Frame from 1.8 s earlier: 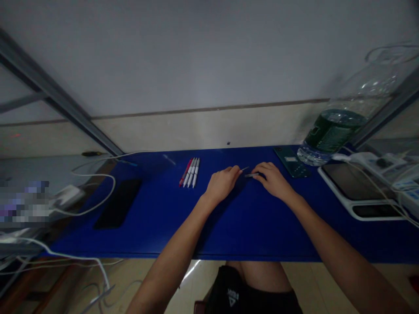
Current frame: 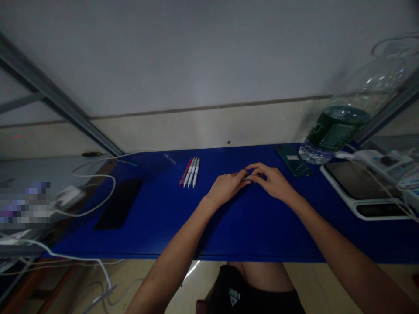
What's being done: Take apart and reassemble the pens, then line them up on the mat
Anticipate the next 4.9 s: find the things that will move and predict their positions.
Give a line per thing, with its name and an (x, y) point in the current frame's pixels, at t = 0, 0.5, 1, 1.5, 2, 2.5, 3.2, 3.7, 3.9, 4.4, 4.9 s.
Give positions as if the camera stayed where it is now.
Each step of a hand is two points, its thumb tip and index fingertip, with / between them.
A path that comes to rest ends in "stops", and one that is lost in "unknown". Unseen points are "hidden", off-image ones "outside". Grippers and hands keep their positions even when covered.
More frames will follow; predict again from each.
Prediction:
white click pen: (247, 176) (246, 175) (250, 176) (250, 177) (251, 177) (250, 178) (249, 176) (250, 176) (248, 176) (248, 176) (233, 162)
left hand: (250, 183)/(247, 177) (247, 177)/(243, 176) (252, 181)/(247, 178) (251, 181)/(247, 179) (252, 182)/(246, 180) (252, 182)/(247, 181) (252, 180)/(248, 180) (253, 181)/(248, 183) (252, 180)/(248, 180) (252, 179)/(247, 176) (237, 160)/(240, 165)
right hand: (249, 177)/(246, 171) (251, 175)/(248, 174) (253, 175)/(258, 184) (251, 174)/(253, 180) (251, 173)/(255, 182) (251, 175)/(258, 185) (250, 176)/(251, 180) (251, 175)/(259, 184) (252, 174)/(254, 182) (252, 173)/(256, 184) (246, 180)/(247, 187)

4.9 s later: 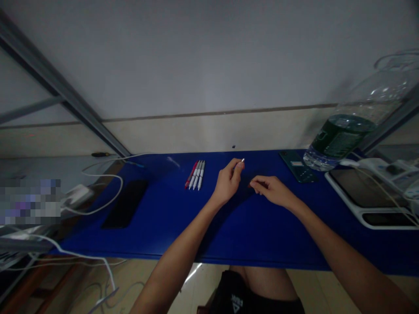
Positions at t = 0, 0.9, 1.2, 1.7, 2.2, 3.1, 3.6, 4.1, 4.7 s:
white click pen: (238, 166) (250, 167) (269, 170) (272, 170) (272, 171) stops
left hand: (243, 163)/(245, 169) (242, 164)/(241, 166) (260, 182)/(256, 184) (260, 184)/(257, 186) (259, 183)/(257, 188) (238, 177)/(236, 173) (240, 179)/(238, 174) stops
right hand: (250, 184)/(252, 191) (267, 166)/(264, 167) (281, 157)/(271, 161) (293, 153)/(276, 166) (293, 155)/(281, 169) (300, 156)/(291, 170) stops

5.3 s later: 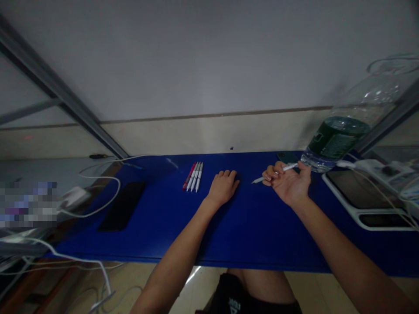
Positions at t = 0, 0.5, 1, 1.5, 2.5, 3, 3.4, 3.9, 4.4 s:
white click pen: (275, 174) (275, 173) (278, 168) (260, 179) (219, 175) (206, 171) (205, 170) stops
left hand: (239, 181)/(236, 176) (239, 181)/(236, 176) (239, 181)/(236, 176) (245, 173)/(248, 181) (220, 177)/(216, 179) (207, 176)/(203, 175) (205, 176)/(200, 174) (204, 176)/(197, 174) (209, 165)/(195, 161)
right hand: (301, 159)/(288, 174) (300, 160)/(289, 174) (302, 159)/(279, 168) (251, 193)/(251, 163) (247, 190)/(247, 163) (248, 187)/(246, 167) (249, 187)/(245, 174) (250, 186)/(246, 180) (251, 184)/(247, 179)

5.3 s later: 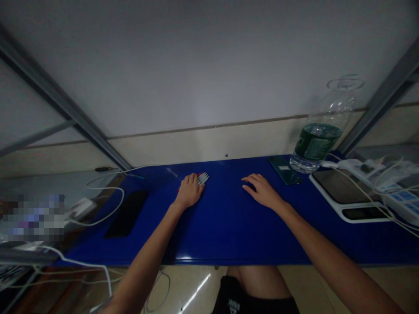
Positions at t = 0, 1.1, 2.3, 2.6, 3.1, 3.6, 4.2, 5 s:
white click pen: (204, 181) (194, 189) (238, 192) stops
red click pen: hidden (188, 179) (237, 181) stops
white click pen: (200, 176) (192, 182) (236, 184) stops
white click pen: (202, 177) (193, 184) (237, 187) stops
white click pen: (203, 179) (190, 186) (237, 190) stops
left hand: (204, 184)/(199, 176) (159, 179)/(173, 172) (206, 173)/(220, 169) (206, 174)/(220, 169) (208, 171)/(220, 167) (209, 168)/(220, 164) (209, 170)/(222, 167) (205, 172)/(217, 167)
right hand: (244, 186)/(240, 180) (213, 160)/(200, 161) (272, 169)/(260, 163) (270, 169)/(260, 163) (267, 167)/(256, 162) (266, 163)/(253, 161) stops

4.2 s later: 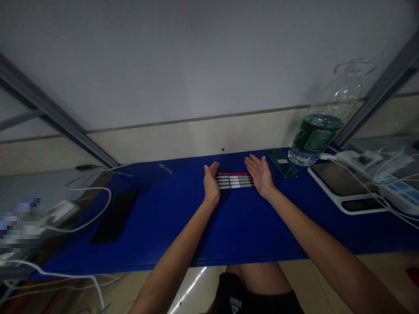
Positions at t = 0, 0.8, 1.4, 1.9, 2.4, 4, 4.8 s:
white click pen: (235, 187) (236, 187) (235, 188) (235, 188) (235, 188) (245, 181) (243, 183)
left hand: (205, 166)/(218, 162) (201, 168)/(213, 162) (130, 212)/(107, 214) (134, 209)/(110, 207) (160, 193)/(151, 181) (244, 185)/(243, 180) (246, 189)/(248, 191)
right hand: (265, 156)/(250, 155) (266, 155)/(249, 156) (270, 156)/(253, 160) (271, 156)/(253, 160) (263, 156)/(249, 161) (248, 175)/(253, 179) (244, 181)/(249, 191)

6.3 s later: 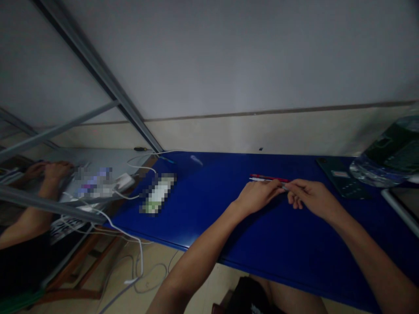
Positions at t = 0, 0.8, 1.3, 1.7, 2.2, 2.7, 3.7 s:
white click pen: (282, 186) (272, 188) (263, 179) (261, 176) (270, 179) (264, 177) (260, 174)
gray pen grip section: hidden hidden (301, 176) (284, 193) stops
left hand: (284, 191)/(283, 188) (281, 190)/(281, 195) (270, 181)/(271, 183) (270, 176)/(270, 177) (276, 185)/(279, 180) (271, 179)/(271, 176) (267, 174)/(266, 178)
right hand: (286, 185)/(285, 192) (289, 191)/(285, 192) (299, 179)/(295, 171) (281, 195)/(280, 195) (289, 178)/(285, 190) (291, 177)/(290, 180) (297, 174)/(297, 184)

